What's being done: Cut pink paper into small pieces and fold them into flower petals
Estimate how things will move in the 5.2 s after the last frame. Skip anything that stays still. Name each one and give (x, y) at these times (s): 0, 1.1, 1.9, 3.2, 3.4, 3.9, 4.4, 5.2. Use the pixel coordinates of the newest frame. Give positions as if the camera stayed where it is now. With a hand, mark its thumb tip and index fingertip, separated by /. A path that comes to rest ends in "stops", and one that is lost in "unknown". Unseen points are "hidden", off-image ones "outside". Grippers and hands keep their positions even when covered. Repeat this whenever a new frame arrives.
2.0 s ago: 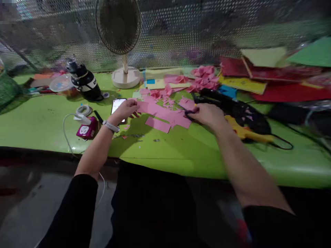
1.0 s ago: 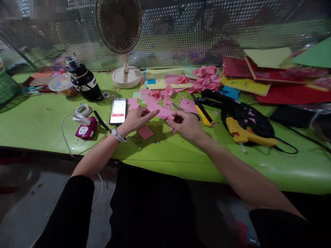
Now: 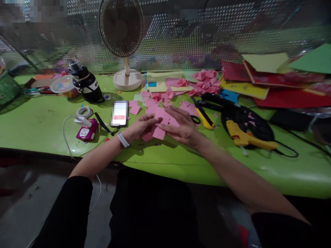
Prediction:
short pink paper strip: (161, 129) (164, 116) (165, 118) (162, 120) (161, 118) (160, 120) (156, 121) (153, 122)
left hand: (161, 119)/(157, 120) (161, 120)/(163, 118) (162, 121)/(163, 120) (167, 126)/(164, 129) (166, 125)/(163, 128) (166, 127)/(164, 131) (160, 117)/(161, 119) (159, 119)/(152, 119)
right hand: (165, 130)/(158, 129) (166, 121)/(172, 116) (167, 118)/(170, 119) (163, 124)/(171, 129) (167, 120)/(173, 127) (163, 124)/(169, 130) (176, 119)/(181, 124) (188, 122)/(194, 120)

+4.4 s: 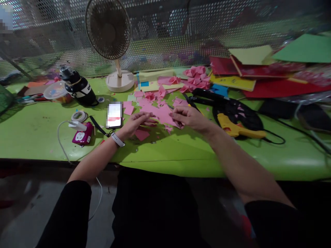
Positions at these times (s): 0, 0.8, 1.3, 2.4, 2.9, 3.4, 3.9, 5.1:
black-handled scissors: (180, 113) (179, 113) (182, 107) (165, 121) (165, 119) stops
short pink paper strip: (149, 121) (146, 122) (142, 117) (137, 110) (142, 112) (144, 111) stops
left hand: (152, 116)/(154, 118) (152, 119)/(146, 118) (145, 111)/(143, 111) (138, 107)/(137, 107) (143, 109)/(140, 111) (146, 111)/(141, 113) stops
right hand: (168, 117)/(174, 122) (181, 119)/(187, 117) (183, 115)/(185, 112) (173, 115)/(163, 126) (173, 116)/(164, 125) (171, 116)/(165, 124) (171, 116)/(165, 124) (167, 117)/(164, 123)

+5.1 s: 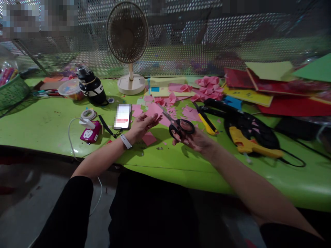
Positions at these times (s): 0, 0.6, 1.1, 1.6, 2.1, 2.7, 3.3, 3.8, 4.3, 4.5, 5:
black-handled scissors: (175, 124) (174, 123) (172, 124) (199, 107) (194, 115) (196, 117) (193, 116) stops
short pink paper strip: (155, 112) (157, 119) (157, 120) (153, 128) (149, 138) (151, 139) (149, 143) stops
long pink paper strip: (165, 121) (165, 121) (165, 121) (165, 121) (165, 121) (165, 121) (169, 120) (169, 119) (160, 116) (161, 119) (162, 124)
long pink paper strip: hidden hidden hidden hidden hidden hidden hidden hidden (177, 121) (181, 125) (188, 126)
left hand: (156, 116)/(152, 118) (160, 119)/(154, 122) (160, 119)/(154, 122) (153, 130)/(148, 131) (144, 141)/(144, 141) (152, 135)/(143, 131) (148, 135)/(143, 134) (151, 133)/(145, 132) unknown
right hand: (179, 123)/(174, 129) (180, 123)/(174, 131) (178, 123)/(173, 132) (190, 112)/(198, 114) (195, 119)/(199, 117) (196, 121)/(200, 119) (176, 127)/(177, 125) (179, 125)/(177, 125) (170, 129)/(163, 125) (173, 127)/(165, 118) (162, 138)/(158, 138)

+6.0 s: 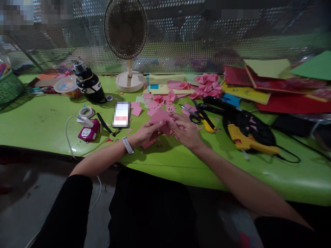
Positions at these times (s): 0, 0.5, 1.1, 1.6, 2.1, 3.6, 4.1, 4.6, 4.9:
left hand: (165, 122)/(167, 123) (165, 121)/(167, 120) (160, 115)/(161, 118) (159, 115)/(160, 119) (159, 115)/(161, 119) (160, 116)/(159, 121) (168, 131)/(166, 135) stops
right hand: (167, 123)/(166, 131) (167, 123)/(166, 132) (166, 125)/(168, 127) (165, 124)/(167, 127) (166, 124)/(168, 127) (167, 125)/(172, 134) (165, 127)/(174, 136) (171, 125)/(174, 130) (169, 129)/(173, 132)

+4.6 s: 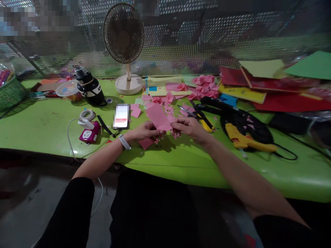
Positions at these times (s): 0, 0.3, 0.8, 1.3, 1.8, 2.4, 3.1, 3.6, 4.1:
black-handled scissors: (188, 114) (188, 114) (188, 114) (188, 114) (188, 114) (188, 114) (191, 115) (174, 120) (170, 126)
long pink paper strip: (159, 118) (160, 117) (162, 114) (162, 115) (163, 115) (163, 125) (155, 112) (146, 105) (145, 105)
left hand: (167, 133)/(163, 136) (167, 133)/(162, 136) (165, 130)/(162, 134) (164, 128)/(159, 129) (165, 132)/(159, 131) (163, 124)/(159, 126) (152, 112)/(153, 113) (143, 106)/(145, 107) (142, 106)/(145, 105)
right hand: (170, 126)/(172, 131) (167, 129)/(171, 132) (168, 126)/(172, 129) (169, 126)/(173, 129) (172, 132)/(173, 133) (170, 135)/(174, 137) (193, 121)/(196, 121) (177, 127)/(175, 126) (179, 129)/(171, 133)

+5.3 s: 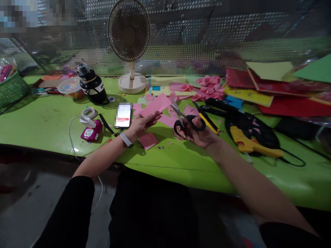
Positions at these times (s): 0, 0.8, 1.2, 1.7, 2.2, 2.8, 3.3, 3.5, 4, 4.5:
black-handled scissors: (184, 120) (184, 119) (183, 119) (185, 117) (196, 115) (197, 116) (199, 118) stops
long pink paper strip: (156, 107) (156, 106) (158, 108) (160, 110) (164, 116) (168, 125) (167, 129) (166, 126) (168, 130) (170, 132)
left hand: (156, 113)/(157, 112) (155, 113)/(157, 112) (159, 116)/(160, 115) (161, 118)/(161, 118) (164, 121)/(162, 121) (170, 131)/(164, 134) (166, 131)/(163, 132) (166, 134)/(159, 136) (164, 128)/(161, 129) (168, 126)/(162, 127)

